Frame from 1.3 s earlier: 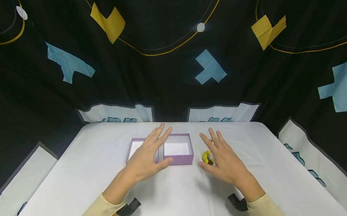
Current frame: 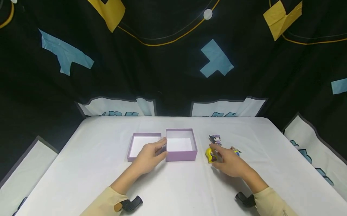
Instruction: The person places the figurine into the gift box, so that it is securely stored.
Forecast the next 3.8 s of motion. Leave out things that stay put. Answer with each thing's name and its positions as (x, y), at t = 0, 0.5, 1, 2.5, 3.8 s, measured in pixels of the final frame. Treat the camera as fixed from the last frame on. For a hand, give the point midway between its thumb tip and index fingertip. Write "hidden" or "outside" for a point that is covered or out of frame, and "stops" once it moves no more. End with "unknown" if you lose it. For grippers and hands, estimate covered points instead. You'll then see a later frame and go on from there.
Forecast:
yellow-haired figurine: (210, 155) (210, 156) (211, 155) (180, 142) (171, 149)
right hand: (206, 153) (204, 154) (205, 153) (174, 140) (166, 148)

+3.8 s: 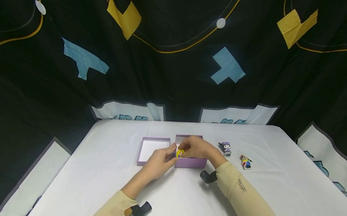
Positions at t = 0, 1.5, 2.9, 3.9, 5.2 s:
black and purple Kuromi figurine: (226, 148) (226, 148) (226, 148) (213, 143) (194, 144)
right hand: (176, 153) (210, 142) (220, 147) (208, 143) (189, 144)

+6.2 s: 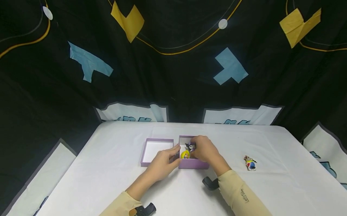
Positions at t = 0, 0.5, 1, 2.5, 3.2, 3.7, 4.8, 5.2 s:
multicolored figurine: (250, 163) (250, 163) (250, 163) (250, 163) (251, 161) (250, 162) (235, 155) (223, 150)
right hand: (186, 148) (186, 150) (189, 145) (234, 150) (242, 159) (241, 161) (226, 153) (215, 149)

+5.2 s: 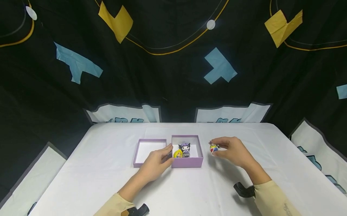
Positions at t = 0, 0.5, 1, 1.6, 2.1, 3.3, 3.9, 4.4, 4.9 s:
multicolored figurine: (214, 148) (200, 149) (196, 150) (194, 151) (194, 153) hidden (195, 154) stops
purple gift box lid: (150, 152) (150, 152) (150, 152) (150, 152) (150, 152) (150, 152) (150, 152) (150, 154) (157, 138)
left hand: (169, 151) (169, 151) (169, 151) (169, 151) (169, 151) (149, 136) (134, 138) (135, 143) (141, 132)
right hand: (207, 148) (193, 148) (188, 149) (187, 152) (188, 153) (175, 143) (150, 155) (154, 157) (164, 142)

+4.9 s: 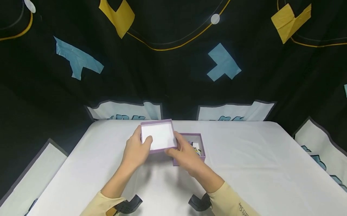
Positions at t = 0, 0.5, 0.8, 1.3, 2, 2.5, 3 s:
purple gift box lid: (158, 136) (175, 134) (183, 130) (190, 128) (190, 135) (191, 143) (190, 147)
left hand: (142, 130) (156, 129) (163, 125) (167, 121) (171, 138) (173, 154) (172, 158)
right hand: (166, 140) (185, 136) (194, 133) (203, 128) (200, 137) (200, 149) (198, 153)

